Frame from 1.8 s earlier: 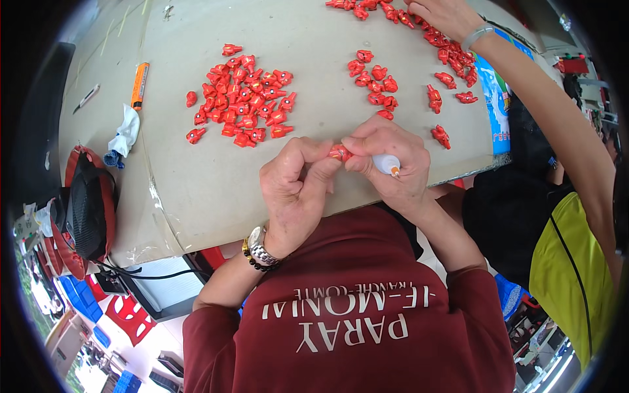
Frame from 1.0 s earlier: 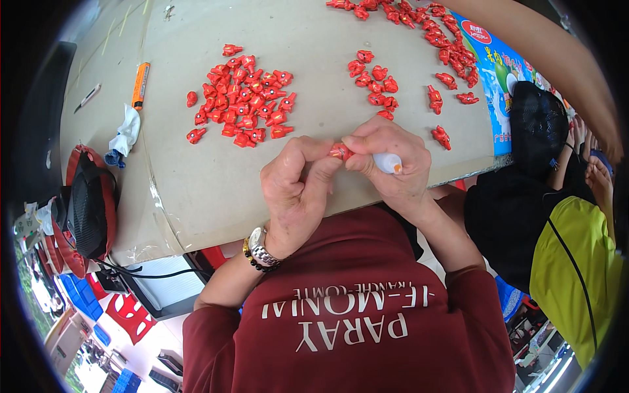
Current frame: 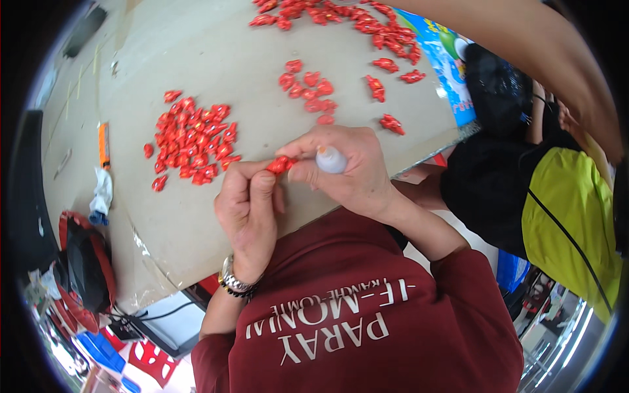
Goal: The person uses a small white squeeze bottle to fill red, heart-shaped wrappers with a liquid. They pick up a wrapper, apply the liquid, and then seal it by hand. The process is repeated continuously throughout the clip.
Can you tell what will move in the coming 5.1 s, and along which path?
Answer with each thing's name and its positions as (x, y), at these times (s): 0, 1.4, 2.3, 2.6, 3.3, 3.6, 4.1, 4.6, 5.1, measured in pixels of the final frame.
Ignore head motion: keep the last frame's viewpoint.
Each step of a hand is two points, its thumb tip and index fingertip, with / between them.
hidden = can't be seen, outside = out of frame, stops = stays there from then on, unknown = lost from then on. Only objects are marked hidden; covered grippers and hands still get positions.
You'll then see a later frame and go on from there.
white squeeze bottle with orange needle tip: (330, 159) (407, 115) (356, 120) (349, 140) (326, 122) (322, 122) (322, 129) (332, 129) (341, 133)
red plastic toy figure: (279, 165) (351, 106) (294, 122) (286, 128) (277, 154) (274, 155) (264, 161) (237, 167) (240, 160)
red plastic toy figure: hidden hidden hidden hidden hidden (262, 205) (255, 211) (244, 208) (251, 208)
left hand: (265, 170)/(273, 173) (343, 104)/(346, 114) (275, 125)/(289, 131) (276, 126)/(288, 126) (270, 160)/(276, 155) (260, 160)/(268, 155) (244, 168)/(256, 161) (221, 167)/(240, 160) (222, 159)/(252, 158)
right hand: (294, 167)/(285, 151) (356, 117)/(367, 98) (303, 138)/(314, 116) (304, 149)/(314, 132) (284, 141)/(282, 138) (285, 139)/(278, 141) (284, 136)/(272, 135) (308, 142)/(313, 130) (325, 149)/(328, 108)

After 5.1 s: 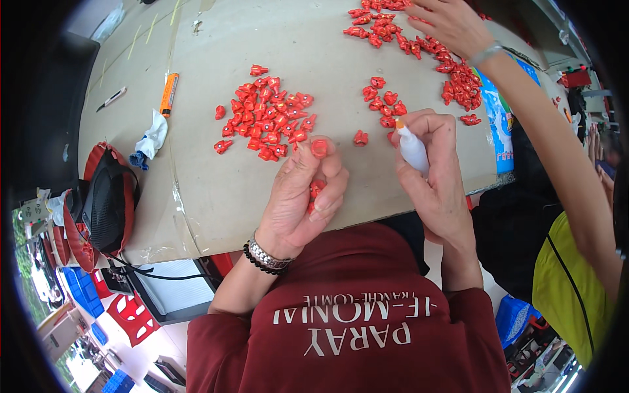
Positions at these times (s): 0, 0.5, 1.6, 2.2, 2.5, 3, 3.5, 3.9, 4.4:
white squeeze bottle with orange needle tip: (413, 150) (398, 159) (390, 158) (390, 156) (390, 155) (392, 155) (394, 158) stops
left hand: (302, 141)/(330, 148) (302, 139)/(334, 165) (308, 144)/(338, 162) (302, 140)/(337, 170) (306, 143)/(338, 165) (304, 142)/(337, 162) (309, 144)/(331, 156) (314, 148)/(326, 146) (315, 149)/(317, 138)
right hand: (395, 160)/(409, 126) (404, 168)/(414, 150) (398, 168)/(407, 150) (400, 165)/(404, 148) (406, 164)/(403, 148) (407, 164)/(406, 147) (409, 166)/(410, 150) (410, 167)/(410, 152) (403, 170)/(410, 154)

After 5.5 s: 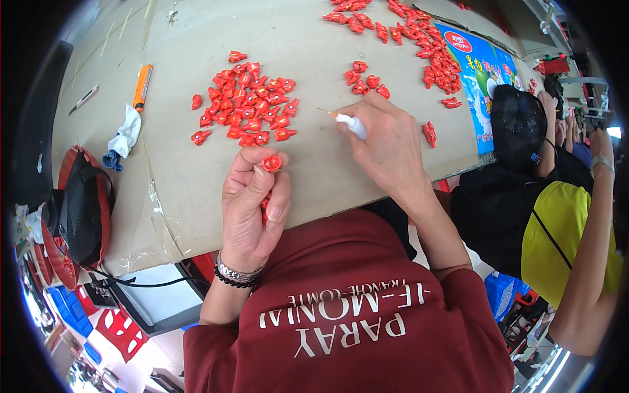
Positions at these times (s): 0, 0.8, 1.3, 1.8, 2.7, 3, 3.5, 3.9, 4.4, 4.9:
white squeeze bottle with orange needle tip: (354, 125) (404, 135) (411, 132) (410, 148) (397, 156) (395, 151) (409, 115) (398, 140) (393, 153) (393, 149)
red plastic toy figure: (271, 163) (327, 146) (330, 144) (336, 141) (338, 146) (342, 145) (353, 131) (348, 136) stops
red plastic toy figure: (265, 205) (311, 195) (313, 188) (314, 180) (315, 181) (318, 180) hidden hidden hidden hidden
left hand: (258, 164)/(268, 155) (314, 148)/(319, 144) (313, 141)/(323, 143) (316, 130)/(328, 136) (321, 131)/(320, 149) (328, 131)/(325, 149) (340, 128)/(343, 131) (334, 133)/(338, 137) stops
right hand: (349, 126)/(352, 114) (357, 139)/(358, 126) (365, 134)/(366, 122) (357, 143)/(366, 130) (352, 146)/(359, 138) (353, 144)/(360, 137) (367, 127)/(370, 118) (354, 145)/(363, 127) (351, 149)/(361, 135) (351, 147)/(359, 130)

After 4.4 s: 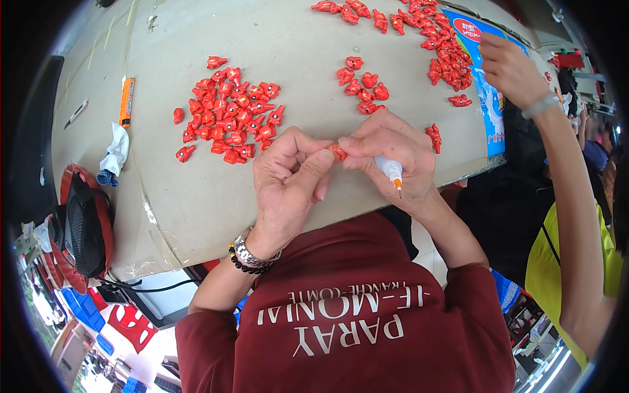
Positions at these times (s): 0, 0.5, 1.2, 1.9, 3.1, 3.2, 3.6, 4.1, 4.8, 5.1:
white squeeze bottle with orange needle tip: (388, 167) (388, 162) (396, 169) (404, 166) (389, 160) (386, 159) (386, 162) (391, 177) (387, 173) (385, 171)
left hand: (325, 151)/(328, 154) (325, 147)/(327, 152) (322, 158)/(322, 143) (323, 153)/(322, 141) (323, 161)/(323, 162) (325, 160)/(325, 161) (325, 162)/(324, 164) (331, 169)/(327, 167) stops
right hand: (342, 161)/(352, 147) (342, 159)/(350, 142) (340, 164)/(351, 143) (347, 157)/(353, 144) (346, 155)/(350, 150) (346, 154)/(352, 151) (347, 159)/(351, 157) (348, 170)/(358, 166) stops

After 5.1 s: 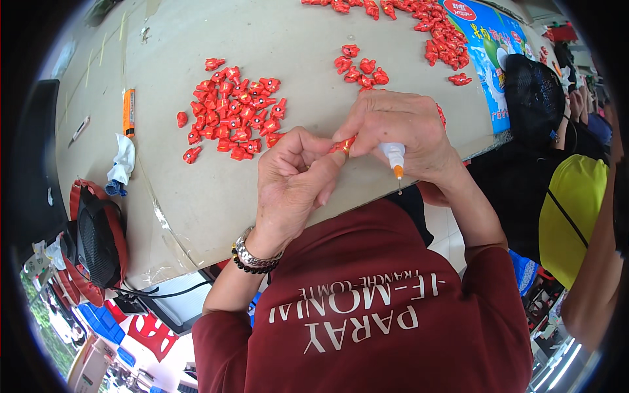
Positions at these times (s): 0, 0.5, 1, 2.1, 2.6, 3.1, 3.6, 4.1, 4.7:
white squeeze bottle with orange needle tip: (392, 153) (383, 126) (386, 127) (463, 119) (427, 119) (407, 123) (406, 127) (407, 126) (402, 132)
red plastic toy figure: (341, 146) (334, 142) (331, 141) (347, 28) stops
red plastic toy figure: (441, 115) (441, 115) (441, 115) (447, 110) (386, 130) (363, 138) (359, 136) (356, 142) (352, 149)
red plastic toy figure: hidden (304, 192) hidden hidden hidden hidden hidden hidden (323, 192)
left hand: (336, 153)/(334, 153) (316, 137)/(325, 146) (315, 144)/(330, 151) (377, 58)/(356, 30) (364, 134)/(357, 126) (339, 137)/(340, 130) (338, 140)/(340, 129) (332, 142)/(342, 135) (320, 137)/(339, 134)
right hand: (353, 155)/(363, 149) (345, 149)/(344, 133) (341, 147)/(343, 129) (429, 118)/(437, 102) (389, 121)/(391, 119) (371, 125)/(367, 127) (360, 130)/(361, 121) (362, 133)/(360, 129) (365, 133)/(363, 130)

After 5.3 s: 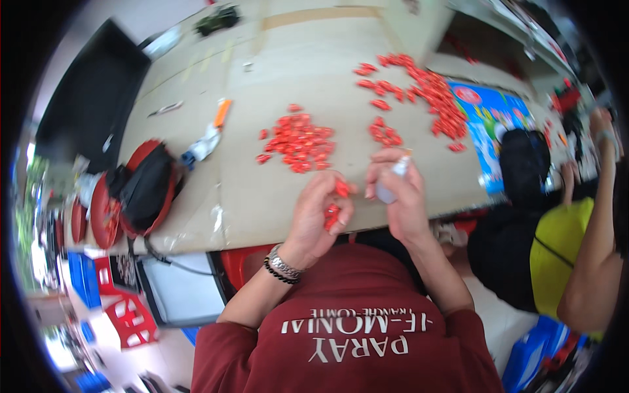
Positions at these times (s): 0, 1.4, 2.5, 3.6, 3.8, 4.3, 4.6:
white squeeze bottle with orange needle tip: (391, 181) (232, 118) (232, 122) stops
red plastic toy figure: (331, 216) (233, 153) hidden hidden hidden hidden hidden
orange lighter: (222, 113) (259, 74) (249, 87) stops
left hand: (327, 174)/(341, 181) (224, 124)/(234, 129) (226, 125)/(232, 135) stops
right hand: (378, 172)/(375, 160) (265, 84)/(263, 86) (247, 73)/(259, 93) (245, 72)/(265, 95) stops

